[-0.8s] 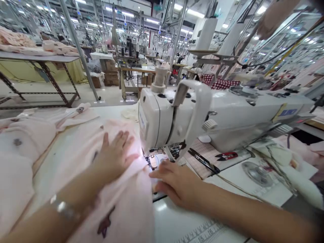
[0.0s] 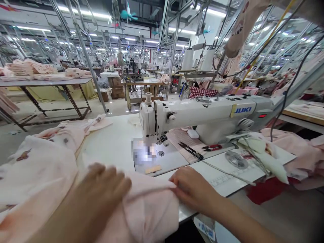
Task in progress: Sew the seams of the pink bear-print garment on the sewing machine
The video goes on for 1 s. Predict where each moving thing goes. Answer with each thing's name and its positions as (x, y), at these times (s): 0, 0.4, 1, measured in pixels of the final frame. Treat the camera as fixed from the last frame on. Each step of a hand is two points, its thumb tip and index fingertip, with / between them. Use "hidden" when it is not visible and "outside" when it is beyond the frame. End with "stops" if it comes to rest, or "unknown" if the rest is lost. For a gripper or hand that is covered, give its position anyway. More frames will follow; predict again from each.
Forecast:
pink bear-print garment: (137, 209) (146, 218) (147, 221)
right hand: (174, 191)/(177, 194) (192, 203)/(178, 206) (195, 199)/(189, 176)

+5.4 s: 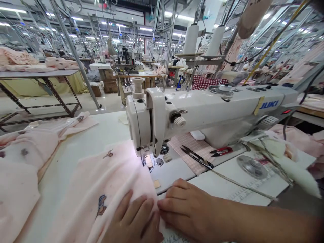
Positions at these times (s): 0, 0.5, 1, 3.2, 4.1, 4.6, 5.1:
pink bear-print garment: (111, 192) (103, 178) (97, 172) (75, 227) (86, 220) (92, 236) (91, 240)
left hand: (158, 225)/(158, 214) (147, 190)/(152, 189) (141, 171)/(146, 170) (88, 140)/(89, 129) (95, 215)/(101, 212) (136, 199)/(137, 206) (141, 200)/(146, 200)
right hand: (169, 224)/(165, 219) (154, 182)/(154, 182) (153, 177)/(152, 176) outside/(161, 208) (153, 224)/(144, 180) outside outside

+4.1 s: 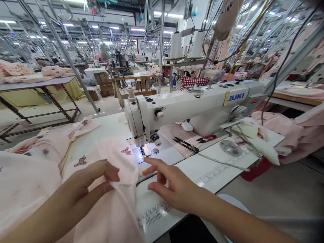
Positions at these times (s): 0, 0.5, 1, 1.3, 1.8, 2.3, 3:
pink bear-print garment: (104, 186) (108, 198) (108, 197) (110, 193) (109, 194) (107, 177) (111, 168)
left hand: (109, 183)/(113, 182) (137, 173)/(138, 178) (141, 176)/(145, 177) (141, 177)/(145, 176) (141, 171)/(145, 174) (141, 168)/(145, 159) (143, 169)/(148, 166)
right hand: (150, 187)/(141, 160) outside/(154, 224) outside (162, 214)/(162, 217) (165, 220)/(155, 217) (156, 185)/(152, 186) (159, 184)/(155, 181)

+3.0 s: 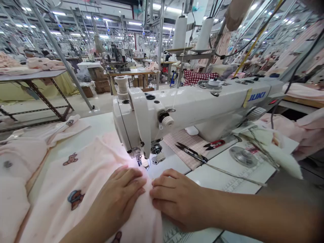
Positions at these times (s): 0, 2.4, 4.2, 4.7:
pink bear-print garment: (96, 189) outside (85, 198) (87, 188)
left hand: (140, 187)/(147, 182) outside/(103, 208) (136, 188)/(144, 176) (135, 176)/(140, 171)
right hand: (162, 211)/(155, 205) (159, 216)/(148, 211) (152, 157)/(150, 157) (154, 153)/(151, 153)

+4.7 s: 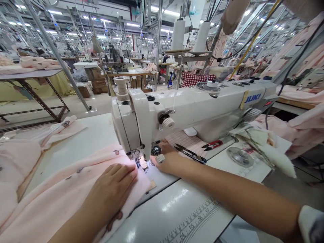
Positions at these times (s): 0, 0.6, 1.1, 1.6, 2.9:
pink bear-print garment: (84, 192) (110, 218) (109, 232) (110, 229) (114, 200)
left hand: (133, 179)/(139, 173) (136, 199)/(141, 182) (140, 194)/(141, 177) (140, 192)/(141, 176) (138, 171)/(132, 163)
right hand: (152, 154)/(149, 154) (155, 163)/(155, 161) (152, 209)/(146, 172) (156, 200)/(146, 166) (153, 153)/(146, 159)

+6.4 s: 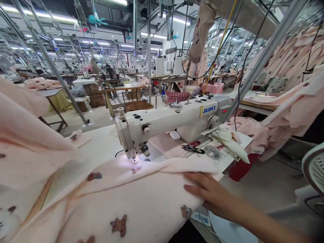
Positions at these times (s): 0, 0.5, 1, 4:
pink bear-print garment: (124, 202) (128, 207) (83, 225) outside
right hand: (198, 202)/(185, 191) (181, 196)/(167, 185) outside/(135, 242) unknown

